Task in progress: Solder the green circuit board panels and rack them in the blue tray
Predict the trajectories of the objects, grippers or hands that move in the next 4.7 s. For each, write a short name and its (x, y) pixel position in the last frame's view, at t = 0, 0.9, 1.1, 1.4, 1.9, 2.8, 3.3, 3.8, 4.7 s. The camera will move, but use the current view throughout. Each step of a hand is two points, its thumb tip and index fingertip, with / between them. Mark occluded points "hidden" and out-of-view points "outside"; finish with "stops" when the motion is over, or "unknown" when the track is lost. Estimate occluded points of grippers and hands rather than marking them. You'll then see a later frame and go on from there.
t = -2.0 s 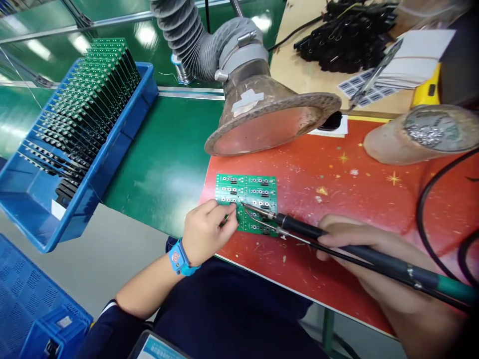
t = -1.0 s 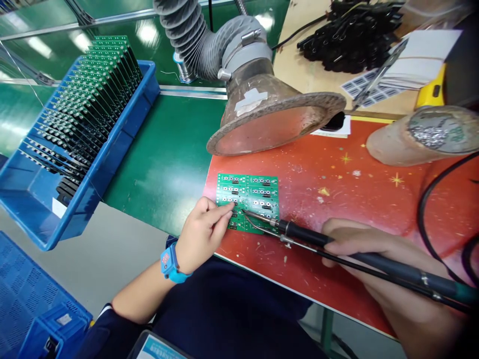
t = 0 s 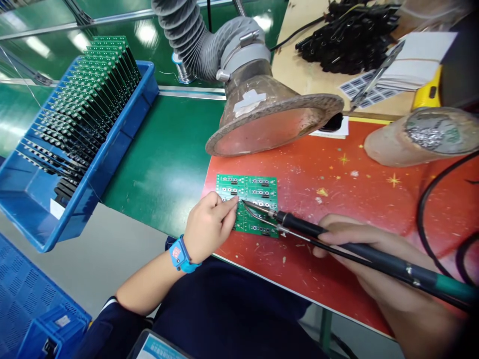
black and green soldering iron: (359, 251) (357, 247) (358, 247) (361, 244) (351, 237) (343, 232) (338, 228) (317, 217) (316, 226)
thin solder wire: (239, 198) (240, 190) (241, 188) (228, 182) (235, 182) (230, 184) (205, 185) (209, 188) (211, 187)
left hand: (234, 207)/(237, 199) (239, 194)/(237, 191) (240, 194)/(237, 190) (222, 186)/(218, 190) (230, 188)/(233, 182) (223, 186)/(219, 191) (198, 192)/(200, 192) (204, 192)/(205, 194) (207, 191)/(212, 191)
right hand: (330, 244)/(320, 241) (333, 247)/(329, 231) (331, 246)/(327, 230) (330, 241)/(329, 224) (316, 226)/(306, 214) unknown

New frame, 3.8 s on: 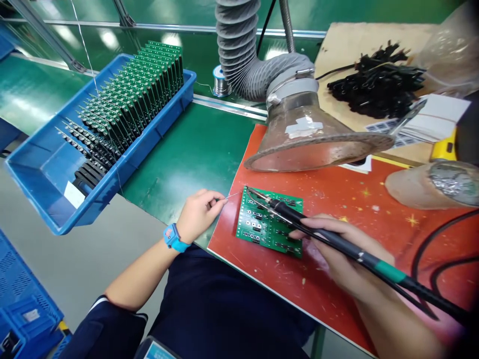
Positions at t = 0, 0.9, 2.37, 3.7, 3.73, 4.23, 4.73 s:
black and green soldering iron: (343, 244) (343, 252) (349, 278) (358, 268) (359, 272) (349, 281) (349, 286)
thin solder wire: (228, 197) (231, 197) (237, 215) (221, 220) (221, 219) (223, 219) (225, 226)
left hand: (223, 201)/(224, 203) (227, 200)/(231, 201) (233, 216)/(236, 214) (218, 221)/(216, 225) (218, 221)/(216, 224) (219, 220)/(219, 225) (222, 226)/(223, 229)
right hand: (306, 234)/(300, 223) (307, 240)/(298, 234) (320, 265)/(310, 267) (330, 263)/(323, 260) (330, 263)/(323, 260) (318, 266)/(309, 269) (325, 274)/(313, 278)

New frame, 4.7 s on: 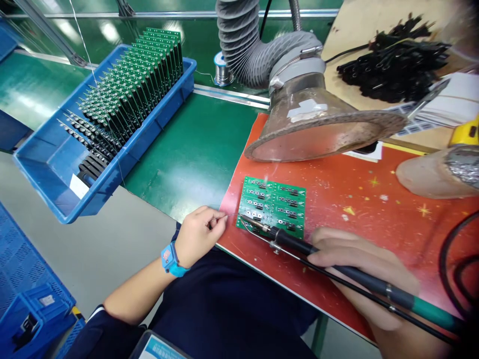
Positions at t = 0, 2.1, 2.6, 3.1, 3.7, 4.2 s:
black and green soldering iron: (352, 273) hidden hidden hidden (457, 278) (438, 269)
green circuit board panel: (272, 209) (89, 162) (83, 153) hidden hidden hidden
thin solder wire: (227, 216) hidden hidden hidden (287, 197) (297, 194)
left hand: (223, 217)/(225, 220) (130, 196)/(79, 176) (103, 163)/(71, 157) (186, 191)/(195, 185) (282, 196)/(274, 204) (292, 192)/(278, 201)

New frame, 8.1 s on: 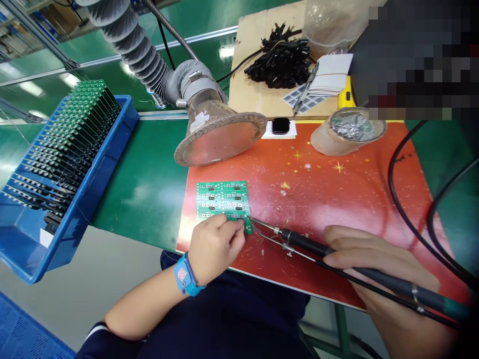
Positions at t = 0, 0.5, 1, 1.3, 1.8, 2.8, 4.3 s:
black and green soldering iron: (359, 269) (358, 278) (358, 283) (358, 289) (359, 291) (306, 225) (308, 232)
thin solder wire: (245, 221) (245, 223) (246, 225) (249, 229) (217, 211) (207, 192) (214, 200)
left hand: (240, 225)/(241, 226) (239, 225)/(240, 227) (244, 228)/(244, 228) (248, 234)/(246, 230) (208, 224)/(216, 210) (202, 199)/(206, 193) (209, 204)/(215, 200)
right hand: (336, 258)/(328, 268) (336, 273)/(327, 275) (345, 274)/(331, 279) (352, 284)/(337, 289) (345, 298)/(337, 278) (277, 218)/(269, 215) (281, 226)/(272, 224)

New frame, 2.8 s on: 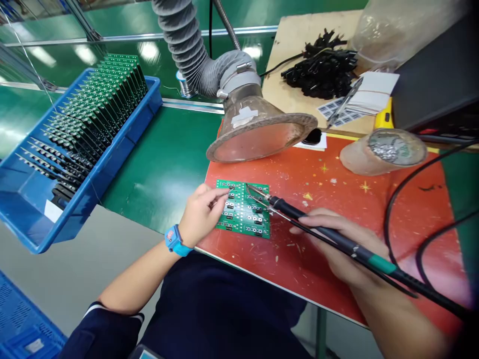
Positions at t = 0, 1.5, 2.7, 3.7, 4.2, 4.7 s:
black and green soldering iron: (341, 240) (344, 247) (348, 258) (353, 260) (348, 255) (351, 286)
thin solder wire: (230, 190) (234, 200) (237, 208) (231, 211) (217, 208) (224, 225)
left hand: (223, 196)/(229, 191) (229, 202)/(234, 199) (232, 212)/(236, 208) (228, 211)/(223, 216) (205, 214)/(216, 207) (218, 224)/(214, 231)
right hand: (304, 228)/(299, 224) (309, 236)/(302, 233) (319, 246)/(309, 245) (324, 252)/(312, 249) (316, 244)/(307, 241) (322, 272)/(316, 273)

